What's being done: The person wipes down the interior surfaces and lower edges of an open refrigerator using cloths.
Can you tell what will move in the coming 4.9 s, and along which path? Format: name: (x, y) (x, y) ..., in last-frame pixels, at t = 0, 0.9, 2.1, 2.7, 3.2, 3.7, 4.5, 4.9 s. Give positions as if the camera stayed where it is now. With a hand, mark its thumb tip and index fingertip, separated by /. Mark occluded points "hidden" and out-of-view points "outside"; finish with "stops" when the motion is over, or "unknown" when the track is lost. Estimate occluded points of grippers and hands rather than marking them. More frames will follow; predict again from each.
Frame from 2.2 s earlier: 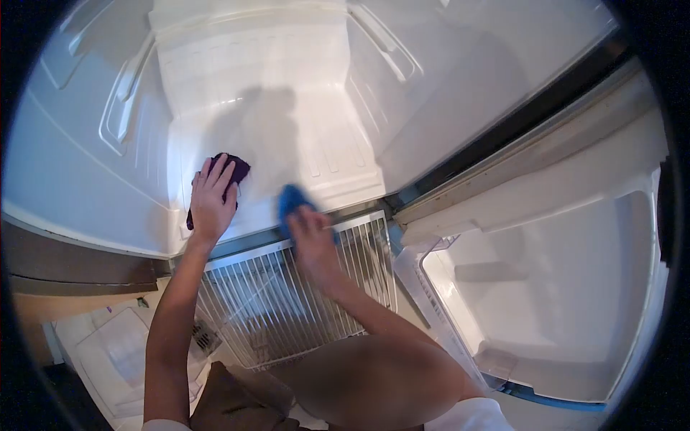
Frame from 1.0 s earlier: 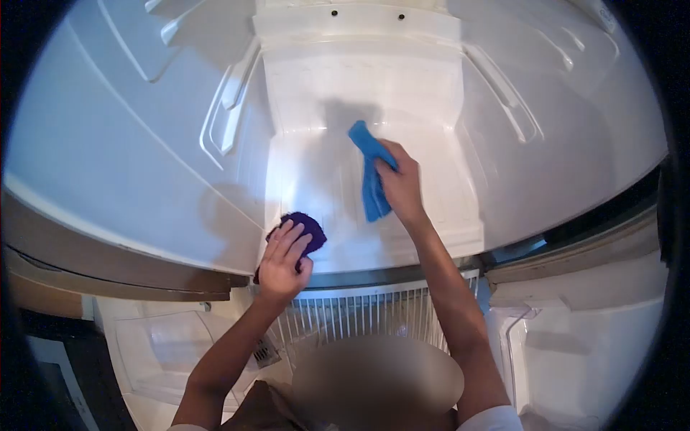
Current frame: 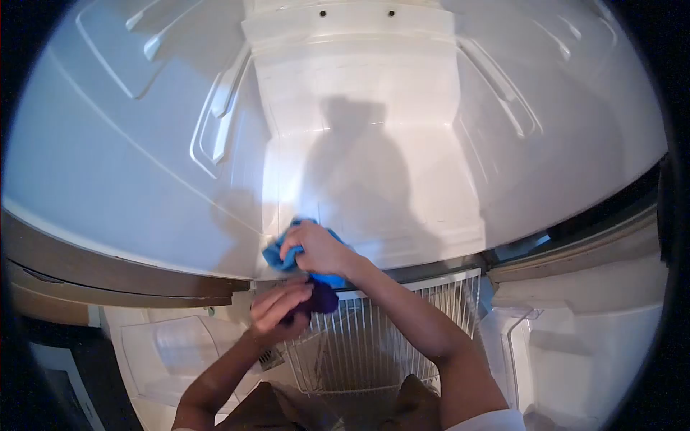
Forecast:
dark purple cloth: (310, 300) (292, 234) (289, 236) (263, 315) (269, 352) (267, 393) (253, 403) (238, 388)
blue cloth: (302, 253) (346, 146) (306, 145) (354, 297) (409, 314) (366, 318) (377, 275) (287, 271)
white wire fridge shelf: (372, 336) (372, 336) (372, 336) (372, 336) (375, 340) (369, 363) (356, 381) (351, 387)
left hand: (298, 301)/(306, 287) (294, 255)/(306, 234) (294, 256)/(306, 233) (244, 310)/(254, 294) (286, 327)/(277, 322) (281, 369)/(277, 371) (267, 400)/(262, 400) (269, 406)/(260, 406)
right hand: (303, 256)/(288, 253) (335, 133)/(333, 124) (284, 143)/(286, 141) (355, 274)/(344, 262) (389, 300)/(385, 276) (345, 313)/(336, 296) (368, 295)/(358, 287) (273, 271)/(268, 263)

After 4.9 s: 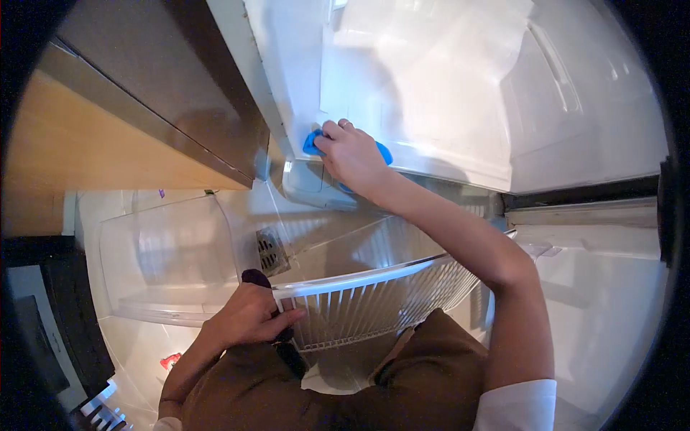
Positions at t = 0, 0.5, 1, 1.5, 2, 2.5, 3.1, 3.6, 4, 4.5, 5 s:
dark purple cloth: (261, 291) (270, 296) (288, 291) (286, 269) (300, 189) (317, 182) (311, 233) (298, 198) (333, 171) (356, 132) (358, 131)
blue cloth: (345, 152) (352, 143) (352, 134) (349, 141) (379, 216) (401, 165) (337, 154) (445, 162) (465, 163) (407, 137) (425, 154)
white wire fridge shelf: (377, 300) (376, 293) (383, 276) (384, 265) stops
left hand: (302, 314)/(284, 317) (302, 300)/(279, 306) (306, 260)/(286, 258) (311, 237)/(290, 232) (308, 185)/(298, 165) (324, 206)/(323, 193) (299, 247)/(310, 219) (292, 213)/(301, 181) (331, 180)/(335, 152) (359, 146)/(364, 120) (358, 140)/(362, 118)
right hand: (328, 150)/(325, 140) (333, 138)/(326, 131) (330, 135)/(323, 128) (327, 135)/(327, 125) (357, 204)/(353, 192) (388, 137)/(389, 131) (325, 146)/(328, 134) (444, 153)/(447, 141) (464, 171)/(464, 162) (404, 148)/(401, 132) (429, 131)/(435, 116)

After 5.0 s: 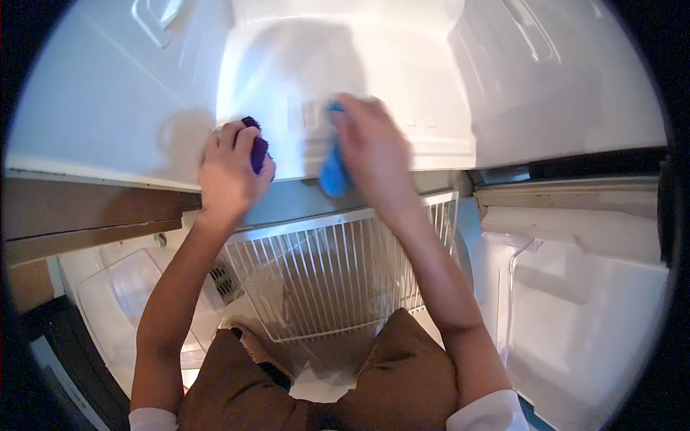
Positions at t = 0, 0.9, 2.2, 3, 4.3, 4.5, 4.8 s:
dark purple cloth: (254, 145) (378, 79) (442, 51) (482, 172) (465, 147) (447, 156) (579, 135)
blue cloth: (337, 154) (434, 268) (414, 288) (404, 289) (412, 304) (420, 304) (420, 305)
left hand: (259, 155)/(254, 129) (407, 84)/(411, 69) (441, 60)/(445, 40) (465, 174)/(484, 154) (462, 178)/(473, 156) (444, 164)/(453, 144) (554, 158)/(578, 144)
right hand: (337, 123)/(343, 102) (438, 260)/(434, 235) (412, 283)/(400, 257) (402, 289)/(390, 263) (406, 296)/(389, 266) (414, 295)/(397, 265) (415, 296)/(400, 266)

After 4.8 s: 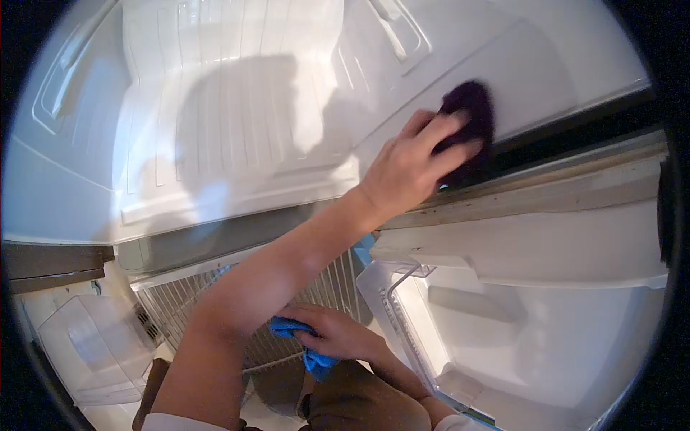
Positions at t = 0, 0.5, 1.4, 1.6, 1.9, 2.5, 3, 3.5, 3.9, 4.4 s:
dark purple cloth: (465, 129) (338, 233) (361, 193) (266, 161) (134, 216) (130, 225) (136, 220) (138, 217) (136, 216) (144, 108)
blue cloth: (306, 343) (303, 344) (309, 343) (307, 344) (294, 334) (199, 168) (197, 90) (172, 102) (184, 221) (223, 285)
left hand: (434, 166)/(463, 141) (347, 214)/(347, 207) (361, 193)/(359, 170) (288, 185)/(299, 162) (159, 227)/(155, 208) (141, 240)/(134, 221) (146, 230)/(140, 213) (148, 222)/(142, 205) (147, 219)/(140, 202) (160, 109)/(156, 96)
right hand: (300, 335)/(278, 305) (296, 336)/(278, 309) (304, 336)/(284, 307) (300, 335)/(280, 308) (289, 316)/(270, 290) (194, 160)/(190, 140) (193, 82)/(204, 70) (169, 106)/(166, 92) (174, 225)/(161, 218) (231, 282)/(205, 272)

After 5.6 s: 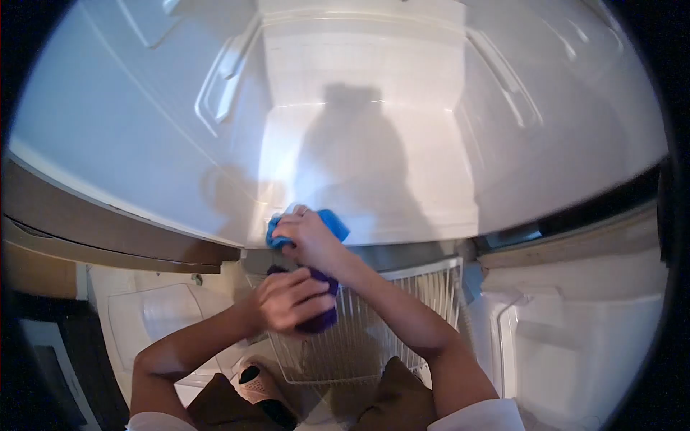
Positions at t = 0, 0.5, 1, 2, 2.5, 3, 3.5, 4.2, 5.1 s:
dark purple cloth: (310, 302) (347, 215) (324, 367) (313, 281) (335, 269) (325, 261) (299, 228) (307, 242) (448, 183)
blue cloth: (307, 228) (398, 297) (356, 207) (366, 244) (432, 242) (387, 249) (327, 264) (452, 190) (377, 348)
left hand: (314, 312)/(326, 290) (366, 231)/(376, 212) (320, 384)/(342, 365) (308, 290)/(322, 266) (331, 280)/(346, 257) (321, 270)/(336, 245) (296, 239)/(308, 206) (301, 258)/(317, 227) (457, 194)/(463, 172)
right hand: (289, 243)/(280, 233) (399, 290)/(384, 274) (342, 209)/(337, 188) (382, 256)/(374, 236) (438, 250)/(438, 232) (402, 244)/(405, 229) (288, 271)/(280, 255) (449, 194)/(454, 184) (394, 344)/(380, 340)

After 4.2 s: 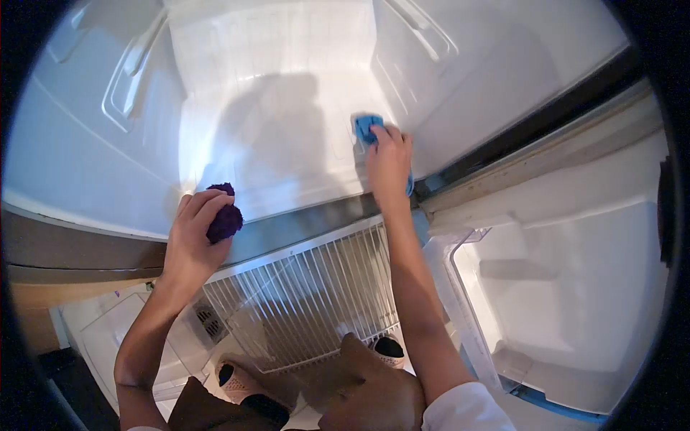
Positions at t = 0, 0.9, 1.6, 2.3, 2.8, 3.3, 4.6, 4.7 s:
dark purple cloth: (223, 215) (369, 132) (190, 224) (191, 297) (198, 279) (218, 210) (211, 295) (194, 303)
blue cloth: (374, 138) (329, 316) (338, 296) (300, 242) (283, 192) (299, 167) (232, 203) hidden
left hand: (222, 233)/(228, 197) (381, 141)/(384, 118) (206, 233)/(203, 217) (186, 301)/(182, 293) (196, 288)/(189, 270) (219, 225)/(218, 196) (215, 304)/(212, 285) (200, 316)/(192, 295)
right hand: (371, 143)/(376, 131) (346, 309)/(330, 307) (345, 280)/(327, 273) (274, 198)/(270, 194) (278, 175)/(280, 165) (298, 152)/(323, 125) (244, 216)/(233, 191) (215, 256)/(194, 234)

